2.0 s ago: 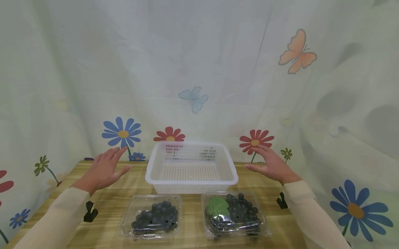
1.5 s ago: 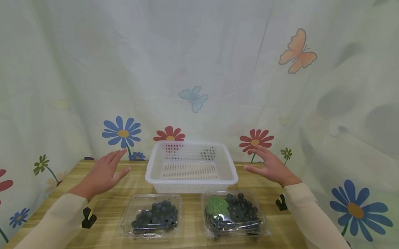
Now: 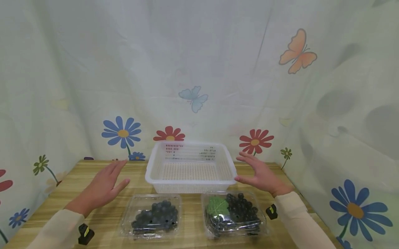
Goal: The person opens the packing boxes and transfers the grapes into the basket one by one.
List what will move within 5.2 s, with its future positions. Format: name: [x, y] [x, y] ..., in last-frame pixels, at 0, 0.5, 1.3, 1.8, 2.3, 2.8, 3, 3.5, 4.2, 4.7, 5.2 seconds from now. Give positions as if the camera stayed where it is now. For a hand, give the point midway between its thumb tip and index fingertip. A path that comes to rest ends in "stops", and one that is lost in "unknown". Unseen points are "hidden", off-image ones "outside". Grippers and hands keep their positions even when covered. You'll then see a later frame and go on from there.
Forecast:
left hand: [127, 170] [127, 171] [126, 173] [127, 174] [128, 177] [127, 179] [127, 180] [128, 181] [127, 183] [128, 188] [129, 191]
right hand: [231, 167] [228, 169] [224, 170] [220, 172] [216, 175] [210, 178] [208, 180] [204, 184] [197, 190] [191, 194] [184, 197]

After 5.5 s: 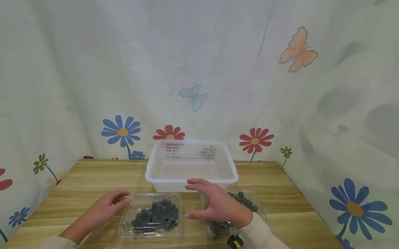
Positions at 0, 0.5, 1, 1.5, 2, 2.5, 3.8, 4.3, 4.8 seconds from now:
left hand: [129, 193] [129, 196] [127, 198] [126, 202] [125, 202] [126, 206] [125, 210] stops
right hand: [182, 198] [177, 200] [171, 202] [164, 208] [156, 216] [152, 221] [150, 225] stops

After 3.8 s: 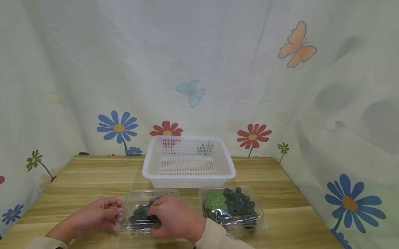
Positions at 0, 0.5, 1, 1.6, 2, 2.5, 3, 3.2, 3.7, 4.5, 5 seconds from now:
right hand: [148, 222] [149, 223] [149, 223] [147, 223] [146, 220] [143, 219] [142, 220] [142, 220] [137, 220] stops

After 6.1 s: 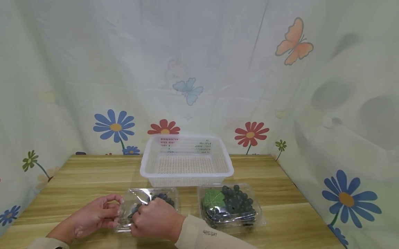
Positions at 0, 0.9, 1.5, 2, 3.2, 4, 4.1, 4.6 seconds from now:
right hand: [137, 220] [137, 218] [137, 218] [138, 219] [146, 217] [154, 218] stops

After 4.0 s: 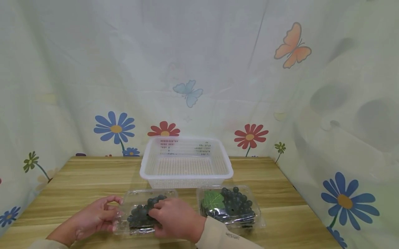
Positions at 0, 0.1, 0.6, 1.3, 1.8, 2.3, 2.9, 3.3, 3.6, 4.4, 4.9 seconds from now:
right hand: [154, 220] [154, 220] [154, 219] [154, 218] [153, 216] [152, 219] [153, 216] [151, 213] [152, 214] [154, 209] [149, 203]

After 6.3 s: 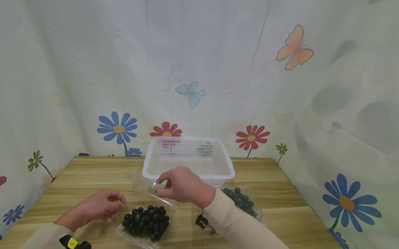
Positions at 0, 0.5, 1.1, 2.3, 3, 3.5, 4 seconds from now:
clear plastic clamshell box of dark grapes: [148, 211] [151, 210] [152, 212] [155, 214] stops
left hand: [124, 203] [127, 199] [131, 199] [113, 214] [120, 231] [116, 222] [114, 214]
right hand: [154, 187] [159, 185] [166, 187] [174, 182] [174, 183] [181, 186] [187, 194]

